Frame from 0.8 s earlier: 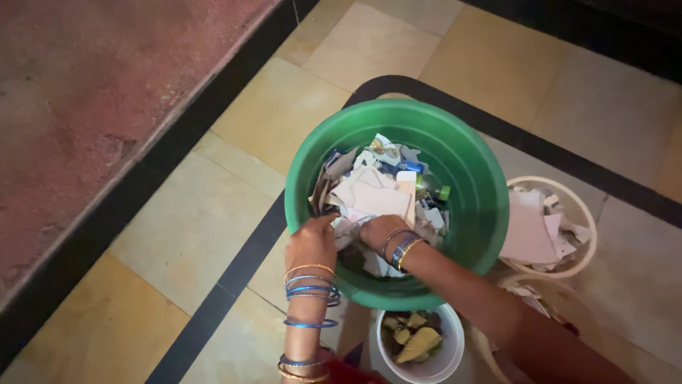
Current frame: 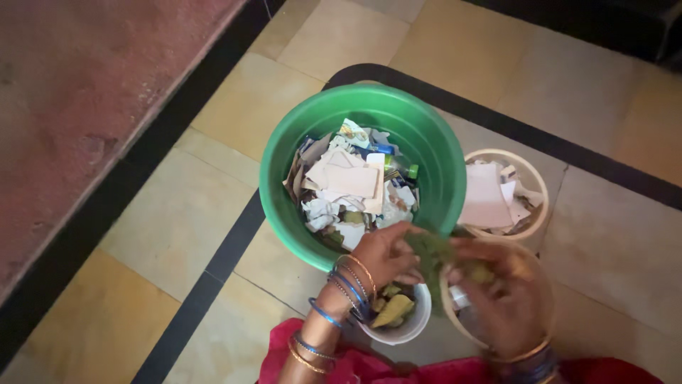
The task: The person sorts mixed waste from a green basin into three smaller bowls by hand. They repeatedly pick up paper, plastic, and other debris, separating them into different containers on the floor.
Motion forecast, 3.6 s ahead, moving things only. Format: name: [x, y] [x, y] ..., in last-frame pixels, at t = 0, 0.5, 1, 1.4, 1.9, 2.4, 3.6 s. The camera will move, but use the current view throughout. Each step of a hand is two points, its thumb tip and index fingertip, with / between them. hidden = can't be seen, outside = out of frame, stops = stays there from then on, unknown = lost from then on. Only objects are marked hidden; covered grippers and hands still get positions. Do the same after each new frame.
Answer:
bunch of green leaves: [437, 257] [392, 310] [380, 292] [389, 289] stops
yellowish-green leaf: [353, 218] [353, 218] [353, 218] [353, 218] [372, 251] [398, 297] [396, 314]
left hand: [414, 266]/[426, 239] [364, 302]/[371, 293] [354, 287]/[360, 279] [353, 290]/[353, 283] [310, 210]/[317, 207] [315, 209]/[323, 201] [347, 224]/[352, 210]
right hand: [455, 278]/[463, 248] [419, 333]/[402, 318] [392, 302]/[388, 294] [410, 225]/[401, 221] [344, 218]/[346, 217] [418, 280]/[414, 274] [395, 216]/[388, 206]

